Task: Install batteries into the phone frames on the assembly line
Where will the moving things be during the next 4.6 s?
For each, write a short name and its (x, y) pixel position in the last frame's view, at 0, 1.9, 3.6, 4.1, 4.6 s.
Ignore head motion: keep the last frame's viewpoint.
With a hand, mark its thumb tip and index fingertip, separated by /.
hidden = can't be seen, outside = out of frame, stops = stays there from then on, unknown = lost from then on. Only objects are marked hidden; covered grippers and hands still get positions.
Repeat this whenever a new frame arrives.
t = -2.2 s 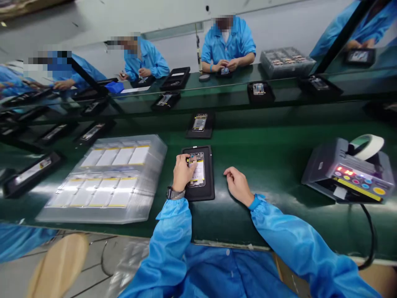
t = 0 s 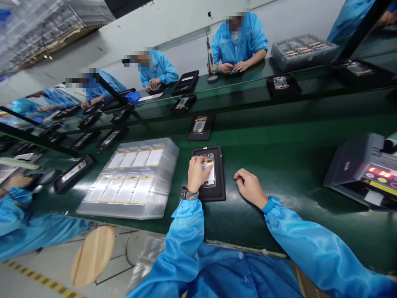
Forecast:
left hand: (210, 166)/(205, 160) (149, 182)/(135, 173) (174, 269)/(165, 274) (176, 268)/(169, 274) (157, 249)/(152, 250)

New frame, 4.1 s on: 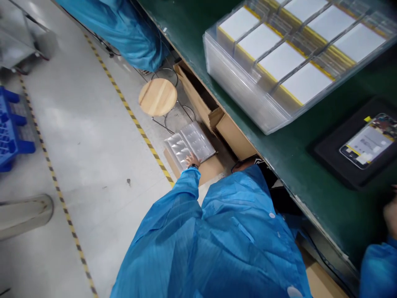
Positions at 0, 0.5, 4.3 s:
left hand: (199, 160)/(192, 157) (204, 140)/(199, 137) unknown

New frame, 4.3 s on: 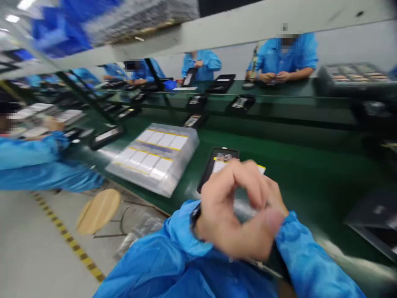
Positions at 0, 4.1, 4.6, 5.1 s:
white battery with yellow edges: (258, 170) (235, 161) (230, 156) (238, 157)
open phone frame: hidden (327, 134) (323, 133) (329, 120)
left hand: (293, 209)/(263, 196) (235, 161)/(238, 157) (230, 158)/(232, 155) (236, 159)/(237, 156)

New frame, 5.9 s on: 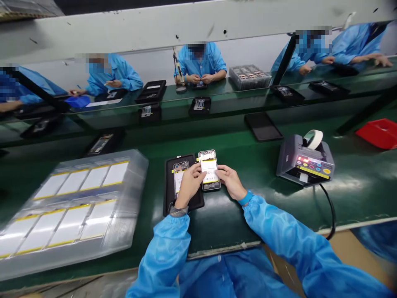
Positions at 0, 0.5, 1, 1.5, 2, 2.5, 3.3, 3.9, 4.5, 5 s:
white battery with yellow edges: (209, 171) (211, 171) (211, 178) (213, 182) (215, 184) (215, 184) (216, 184) (217, 186) (209, 181) (211, 174)
open phone frame: (209, 171) (212, 170) (212, 175) (213, 178) (216, 179) (215, 179) (217, 179) (218, 182) (209, 177) (211, 172)
left hand: (208, 173)/(205, 165) (209, 170)/(205, 169) (211, 169)/(211, 171) (215, 170)/(213, 177) (217, 172)/(216, 177) (217, 173)/(215, 177) (218, 172)/(217, 176) (218, 173)/(217, 179) (208, 167)/(210, 173) (214, 173)/(210, 167)
right hand: (214, 172)/(215, 168) (217, 171)/(217, 169) (216, 173)/(219, 174) (215, 174)/(219, 177) (218, 172)/(216, 174) (217, 172)/(215, 173) (218, 172)/(218, 175) (218, 173)/(219, 176) (213, 178)/(213, 175) (236, 173)/(237, 176)

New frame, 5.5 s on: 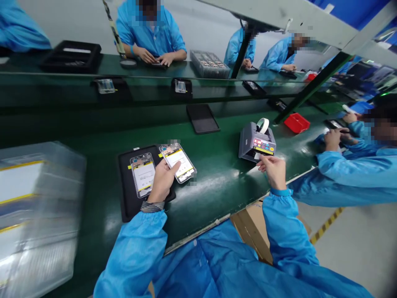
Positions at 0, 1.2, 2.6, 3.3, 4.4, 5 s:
open phone frame: (178, 161) (176, 165) (172, 165) (159, 172) (171, 118) (130, 121)
small strip of tape: (256, 167) (189, 176) hidden hidden hidden hidden
left hand: (183, 161)/(177, 156) (186, 163)/(180, 156) (186, 163)/(181, 156) (185, 163)/(180, 155) (165, 159)/(164, 159) (171, 161)/(170, 163)
right hand: (258, 154)/(260, 160) (189, 173)/(196, 173) (184, 174)/(192, 169) (184, 173)/(191, 169) (184, 119)/(184, 119) (182, 158)/(181, 163)

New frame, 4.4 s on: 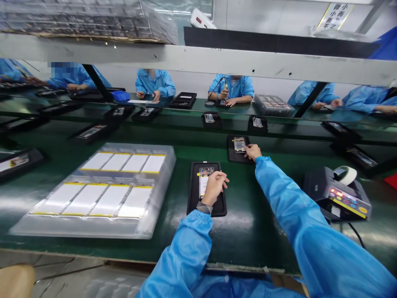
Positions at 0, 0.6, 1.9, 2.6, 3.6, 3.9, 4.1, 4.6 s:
black tray with small white label: (207, 189) (207, 189) (213, 189) (221, 184) stops
phone frame with fitted battery: (206, 183) (206, 183) (214, 187) (221, 188) (221, 194) stops
open phone frame: (239, 145) (231, 144) stops
left hand: (226, 176)/(225, 176) (230, 179)/(230, 180) (200, 168)/(198, 162) (204, 166)/(201, 155) (202, 166)/(200, 156) (202, 166)/(200, 156) (203, 165)/(201, 157) (205, 165)/(204, 160)
right hand: (245, 147)/(245, 147) (240, 180)/(237, 184) (229, 195)/(227, 187) (233, 189)/(237, 179) (230, 194)/(239, 180) (230, 193)/(238, 180) (230, 192)/(237, 179) (228, 190)/(235, 179)

